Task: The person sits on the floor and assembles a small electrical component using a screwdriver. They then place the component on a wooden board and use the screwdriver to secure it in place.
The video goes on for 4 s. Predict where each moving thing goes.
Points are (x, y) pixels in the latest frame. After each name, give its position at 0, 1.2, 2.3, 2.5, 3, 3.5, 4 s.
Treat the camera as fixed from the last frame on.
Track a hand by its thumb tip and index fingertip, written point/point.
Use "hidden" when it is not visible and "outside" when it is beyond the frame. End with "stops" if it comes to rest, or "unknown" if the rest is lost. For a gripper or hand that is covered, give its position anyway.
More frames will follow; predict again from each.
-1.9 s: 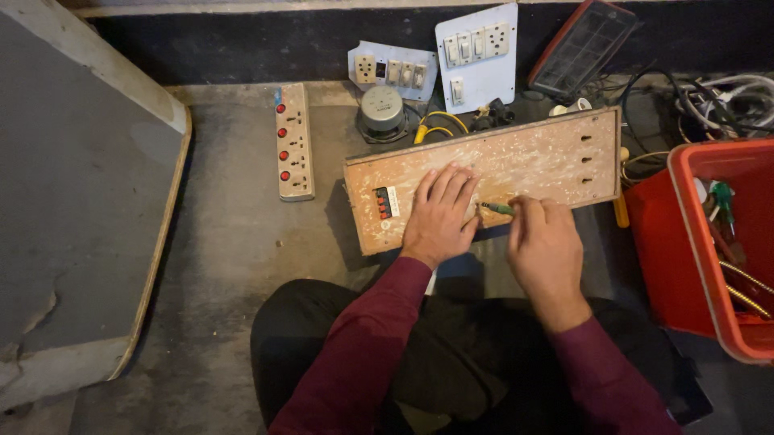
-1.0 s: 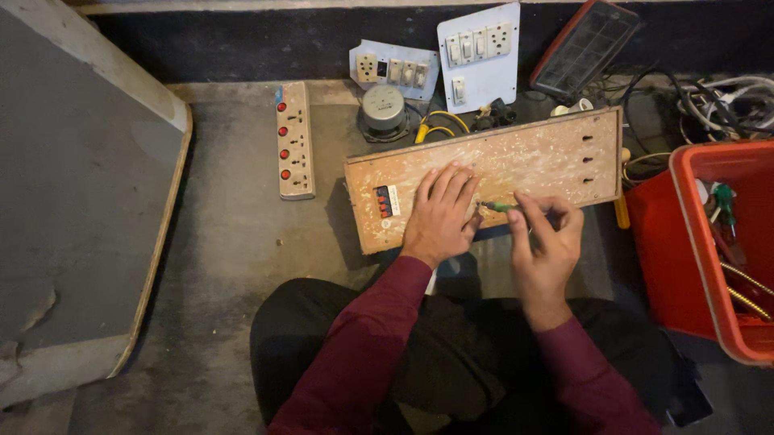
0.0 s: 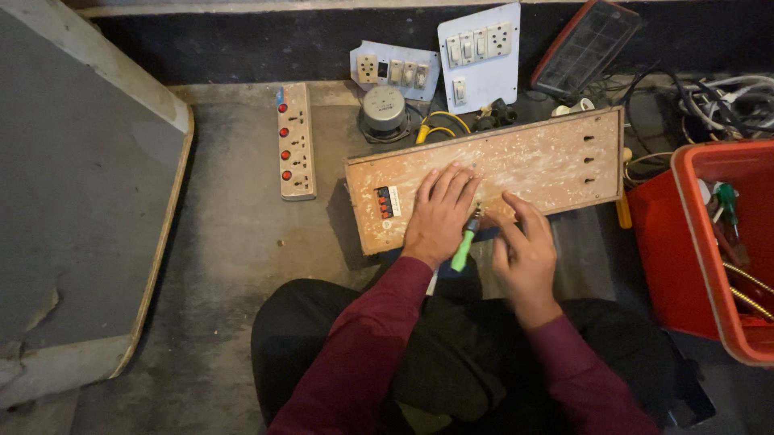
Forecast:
wooden speaker box: (486, 179) (486, 173) (485, 153) stops
green-handled screwdriver: (466, 243) hidden (487, 271) stops
left hand: (470, 218)/(475, 174) (479, 214)/(476, 178) (464, 214)/(464, 177) (464, 214)/(464, 180) (369, 169)/(347, 145) (352, 171)/(334, 157) (355, 172)/(334, 153)
right hand: (508, 233)/(498, 208) (492, 226)/(499, 214) (476, 214)/(476, 163) (473, 220)/(479, 166) (474, 226)/(477, 171) (397, 185)/(411, 179) (371, 184)/(389, 186)

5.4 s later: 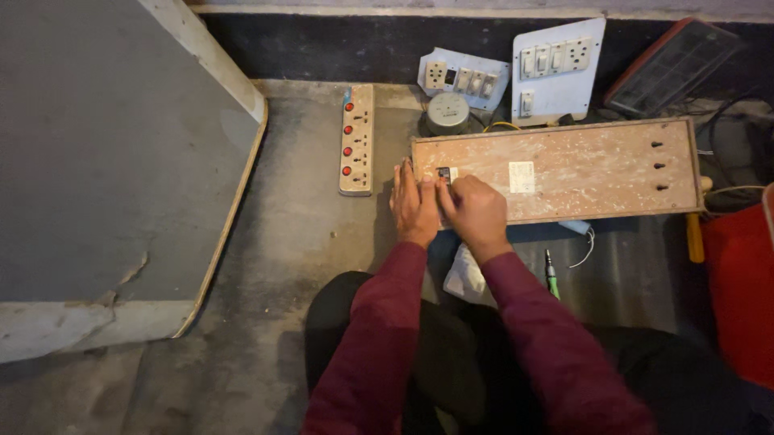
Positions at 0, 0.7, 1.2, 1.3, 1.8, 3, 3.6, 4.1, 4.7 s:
wooden speaker box: (555, 174) (552, 170) (549, 174) (547, 175) (547, 175) (550, 166) (554, 206) (557, 200) (556, 199)
green-handled screwdriver: (551, 277) (551, 277) (551, 277) (551, 277) hidden (594, 199) (578, 210) (599, 206) (609, 211)
left hand: (427, 177)/(404, 157) (466, 200)/(464, 168) (516, 241)/(525, 202) (522, 255)/(538, 214) (518, 279)/(536, 247) (532, 172)/(514, 125) (527, 215)/(524, 179) (529, 216)/(526, 173) (529, 215)/(527, 172)
right hand: (440, 184)/(456, 196) (481, 227)/(478, 214) (523, 239)/(527, 225) (529, 242)/(537, 229) (542, 270)/(548, 265) (559, 211)/(569, 187) (555, 217)/(567, 192) (561, 212)/(570, 192) (572, 212)/(581, 205)

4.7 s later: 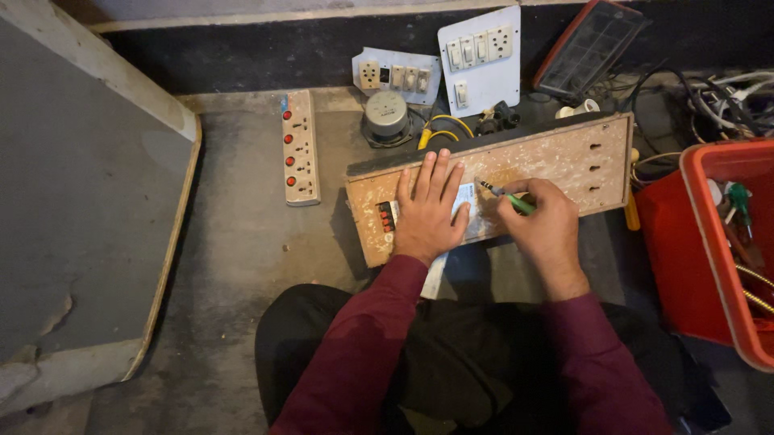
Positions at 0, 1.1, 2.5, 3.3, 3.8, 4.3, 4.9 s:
green-handled screwdriver: (513, 201) (501, 188) (510, 180) (506, 185) (511, 179) (511, 178) (513, 171)
right hand: (504, 199)/(512, 190) (513, 183)/(517, 176) (526, 181)/(541, 155) (520, 187)/(539, 172) (525, 188)/(541, 171) (510, 191)/(532, 177) (526, 189)/(537, 170)

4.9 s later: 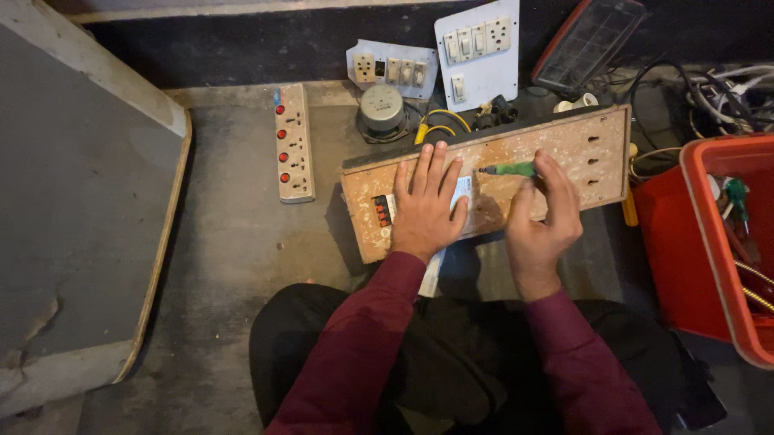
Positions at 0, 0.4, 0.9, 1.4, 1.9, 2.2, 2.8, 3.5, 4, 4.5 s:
green-handled screwdriver: (509, 169) (510, 172) (509, 169) (514, 170) (511, 177) stops
right hand: (527, 180)/(538, 160) (521, 179)/(538, 160) (521, 181)/(530, 165) (533, 170)/(544, 152) (523, 178)/(526, 169) (519, 181)/(524, 166) (511, 182)/(519, 176) (515, 174)/(530, 157) (502, 184)/(505, 161) (512, 185)/(515, 160)

